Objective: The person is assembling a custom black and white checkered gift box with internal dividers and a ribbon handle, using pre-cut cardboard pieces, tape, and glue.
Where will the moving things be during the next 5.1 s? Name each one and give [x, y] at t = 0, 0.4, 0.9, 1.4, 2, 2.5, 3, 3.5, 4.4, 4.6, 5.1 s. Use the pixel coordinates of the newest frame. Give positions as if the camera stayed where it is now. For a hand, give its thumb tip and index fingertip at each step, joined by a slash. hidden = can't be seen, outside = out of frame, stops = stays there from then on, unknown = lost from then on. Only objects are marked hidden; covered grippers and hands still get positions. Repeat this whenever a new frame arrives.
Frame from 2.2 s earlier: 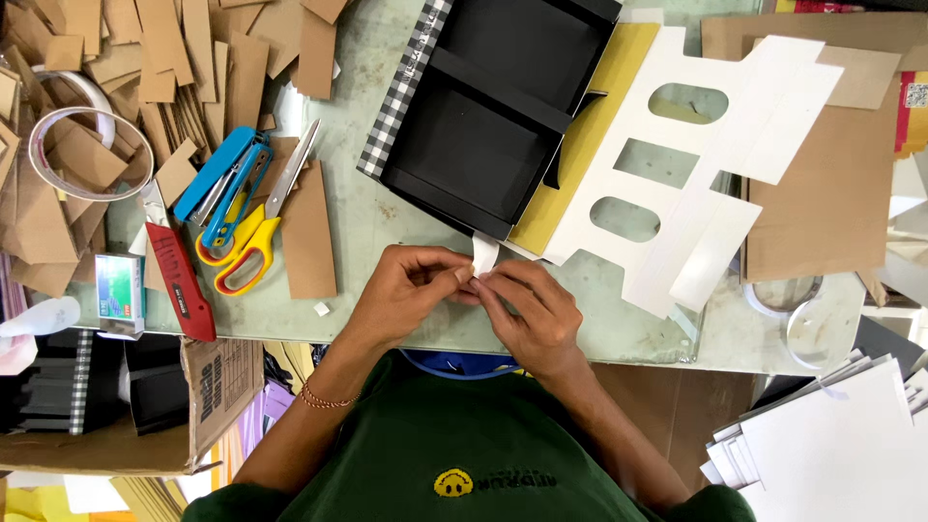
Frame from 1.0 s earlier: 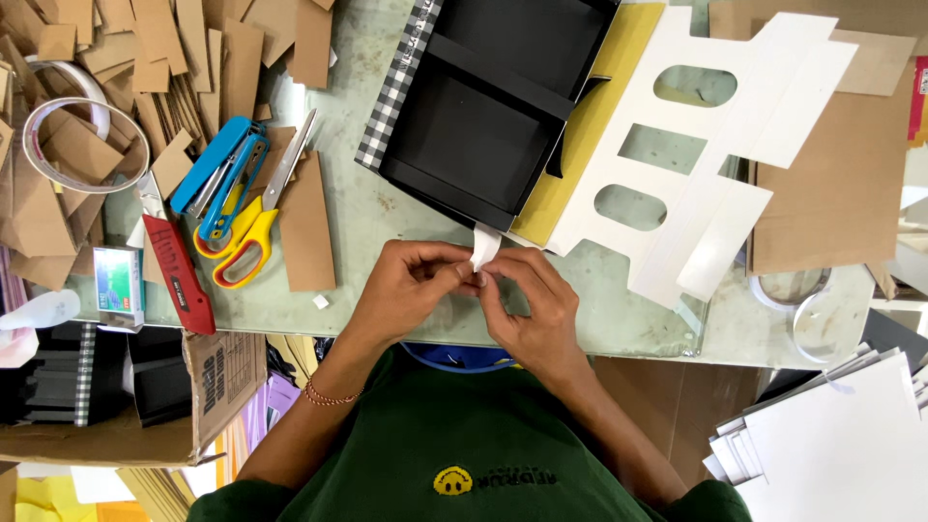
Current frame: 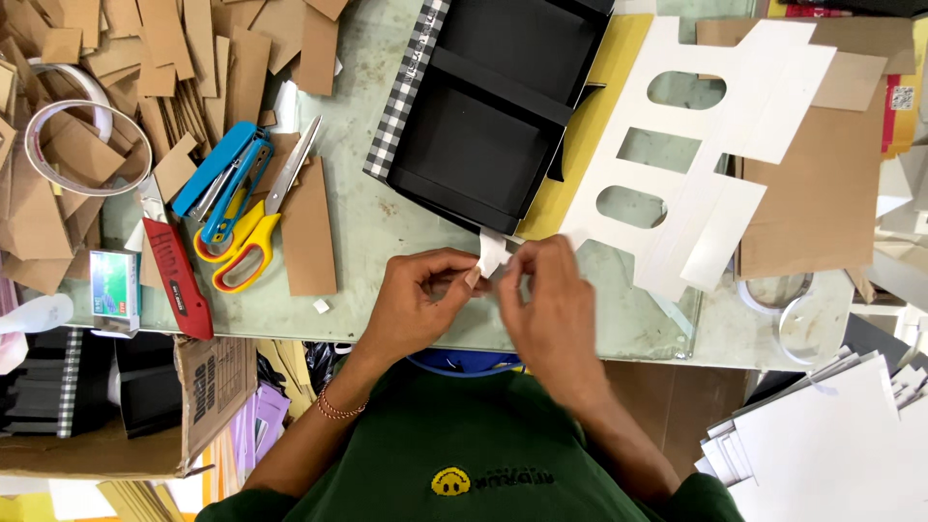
black gift box with checkered trim and die-cut flap: [544, 128] [544, 125] [536, 123] [546, 124] [539, 125] [525, 120] [515, 108] [478, 77] [470, 74] stops
left hand: [475, 273]/[485, 267] [469, 280]/[476, 277] [468, 274]/[472, 267] [466, 243]/[473, 244] [468, 245]/[468, 250] [474, 249]/[476, 252] [477, 244]/[477, 249] [476, 229]/[484, 238] [484, 219]/[493, 226] [483, 219]/[485, 232] [474, 206]/[476, 225]
right hand: [516, 264]/[516, 264] [545, 236]/[547, 236] [497, 243]/[504, 247] [518, 250]/[514, 262] [557, 287]/[576, 279] [497, 237]/[516, 247] [496, 235]/[514, 245] [504, 224]/[503, 224] [514, 215]/[517, 214] [518, 213]/[518, 216] [503, 232]/[508, 213]

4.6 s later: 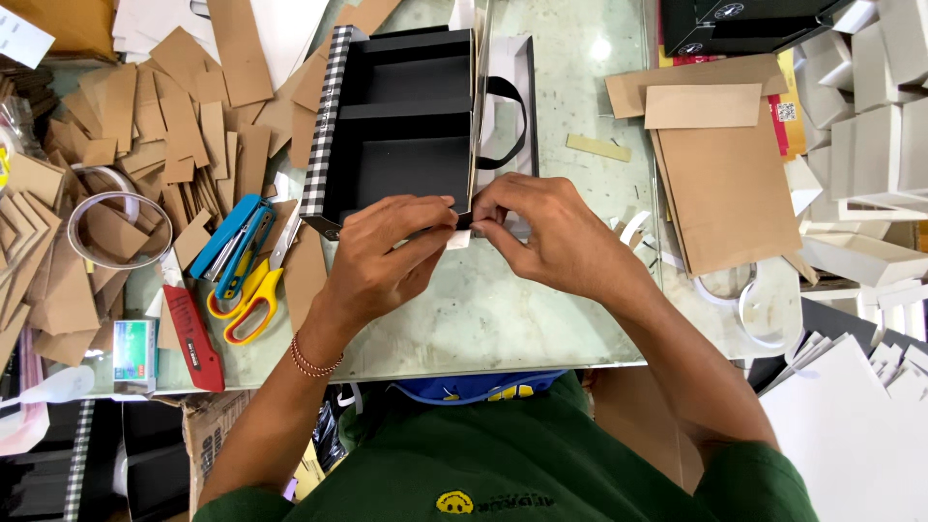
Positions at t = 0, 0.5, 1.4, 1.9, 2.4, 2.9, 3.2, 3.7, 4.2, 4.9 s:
black gift box with checkered trim and die-cut flap: [426, 125] [425, 128] [433, 123] [435, 127] [437, 136] [441, 150] [444, 148] [445, 147] [443, 148] [472, 190]
left hand: [452, 232]/[455, 241] [444, 221]/[447, 236] [457, 223]/[460, 237] [460, 227]/[460, 237] [467, 236]/[470, 248] [465, 246]/[467, 256] [466, 239]/[464, 233] [471, 251]/[479, 244] [466, 246]/[470, 253] [475, 292]/[473, 300]
right hand: [479, 224]/[478, 224] [472, 246]/[472, 225] [481, 230]/[481, 226] [479, 229]/[484, 232] [481, 239]/[483, 245] [480, 251]/[484, 257] [479, 252]/[486, 257] [479, 251]/[483, 256] [481, 253]/[485, 259] [606, 210]/[597, 215]

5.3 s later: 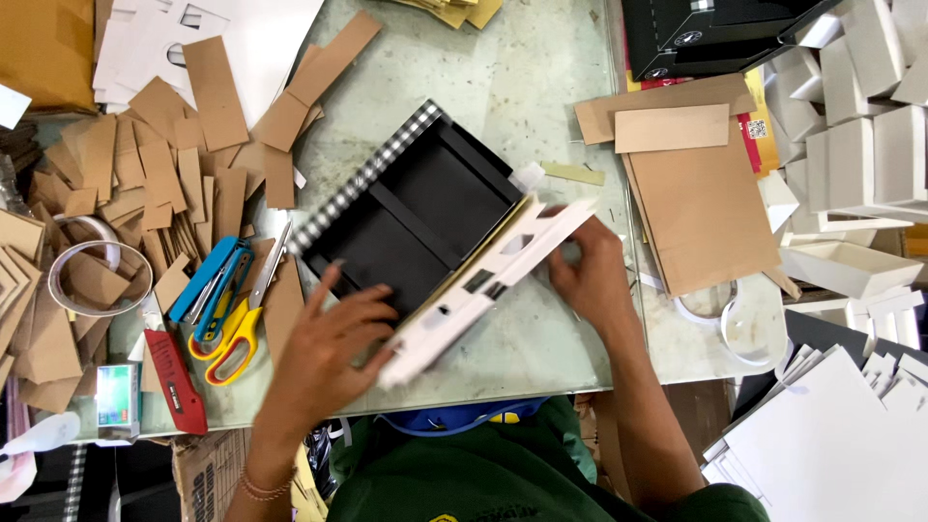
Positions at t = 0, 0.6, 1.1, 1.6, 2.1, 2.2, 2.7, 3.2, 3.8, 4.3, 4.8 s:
black gift box with checkered trim and die-cut flap: [432, 244] [375, 247] [366, 248] [368, 244] stops
left hand: [401, 343]/[391, 340] [321, 323]/[330, 332] [450, 360]/[456, 343] [459, 360]/[466, 328] [463, 358]/[470, 329] [466, 353]/[473, 325] [462, 355]/[471, 331] [462, 354]/[470, 331] [463, 355]/[466, 330] [457, 349]/[463, 345] [455, 346]/[458, 334]
right hand: [543, 241]/[539, 221] [428, 386]/[416, 373] [473, 326]/[460, 321] [477, 330]/[470, 325] stops

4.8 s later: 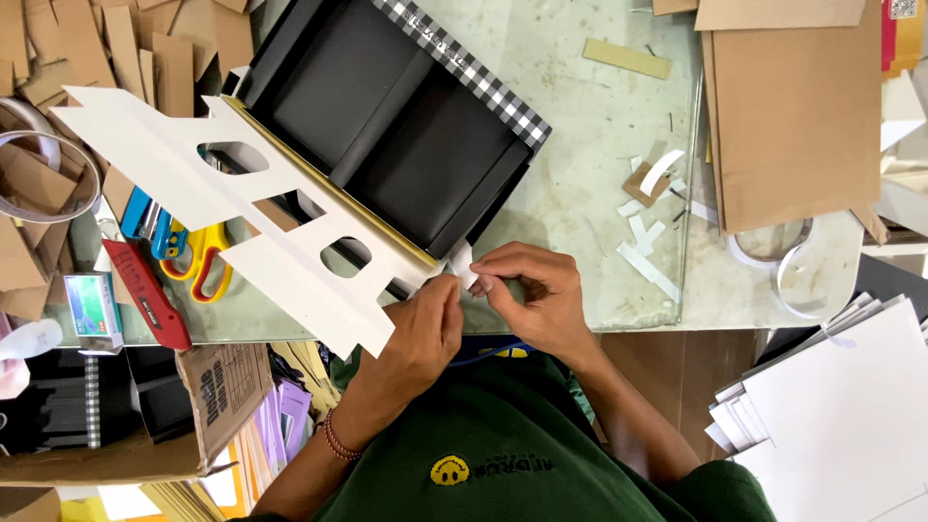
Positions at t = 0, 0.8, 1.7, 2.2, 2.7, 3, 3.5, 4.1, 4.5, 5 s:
black gift box with checkered trim and die-cut flap: [352, 152] [344, 160] [352, 167] [353, 173] [365, 170] [361, 170] stops
white tape backing strip: hidden hidden [416, 289] [396, 306] hidden hidden hidden hidden hidden [420, 331]
left hand: [456, 292]/[460, 278] [440, 290]/[442, 283] [406, 309]/[396, 329] [375, 319]/[377, 325] [387, 314]/[363, 335] [421, 279]/[413, 278] [446, 276]/[441, 258] [444, 271]/[438, 269] [441, 285]/[436, 280] [403, 299]/[397, 283]
right hand: [479, 274]/[472, 271] [480, 280]/[476, 283] [496, 277]/[488, 280] [497, 286]/[492, 287] [504, 283]/[469, 265] [500, 287]/[456, 269] [478, 266]/[450, 262] [448, 286]/[420, 280] [436, 290]/[417, 272] [448, 275]/[431, 264]

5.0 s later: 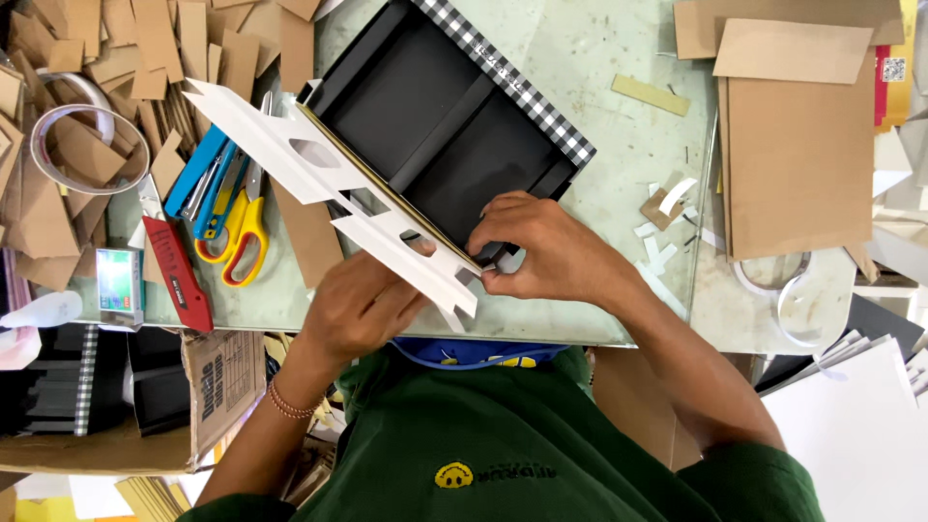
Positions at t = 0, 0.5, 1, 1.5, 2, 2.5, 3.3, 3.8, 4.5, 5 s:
black gift box with checkered trim and die-cut flap: [415, 160] [423, 156] [425, 154] [426, 147] stops
left hand: [442, 288]/[438, 272] [447, 260]/[468, 234] [468, 277]/[472, 250] [469, 268]/[471, 243] [485, 253]/[479, 236] [484, 251]/[471, 234] [494, 256]/[471, 230] stops
right hand: [482, 271]/[468, 259] [488, 277]/[508, 265] [485, 283]/[517, 264] [525, 265]/[521, 273] [511, 257]/[514, 264] [512, 255]/[517, 264] [504, 253]/[511, 259] [503, 256]/[501, 261] [505, 247]/[494, 246] [506, 254]/[500, 254]

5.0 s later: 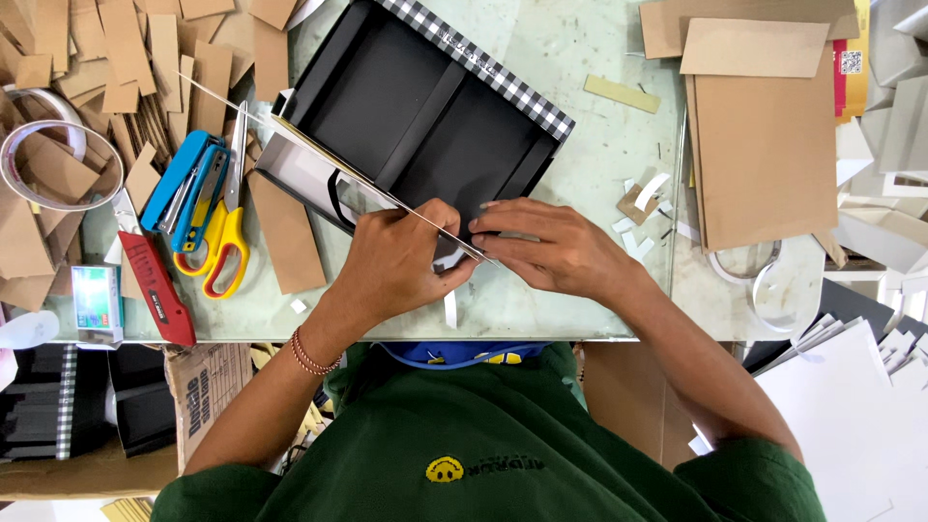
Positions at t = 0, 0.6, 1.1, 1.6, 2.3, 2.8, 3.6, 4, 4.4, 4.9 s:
black gift box with checkered trim and die-cut flap: [407, 149] [399, 149] [419, 168] [429, 171] [432, 171] [444, 173] [434, 179] stops
left hand: [471, 261]/[451, 234] [454, 262]/[448, 240] [364, 293]/[351, 253] [320, 233]/[315, 206] [356, 215]/[345, 246] [356, 214]/[345, 249] [429, 255]/[411, 196] [416, 246]/[421, 233] [356, 254]/[353, 229] [408, 279]/[398, 223]
right hand: [486, 253]/[479, 253] [477, 253]/[479, 255] [500, 263]/[502, 259] [524, 248]/[528, 248] [535, 217]/[536, 244] [549, 204]/[549, 239] [461, 248]/[452, 200] [455, 244]/[445, 239] [528, 252]/[525, 236] [482, 258]/[468, 234]

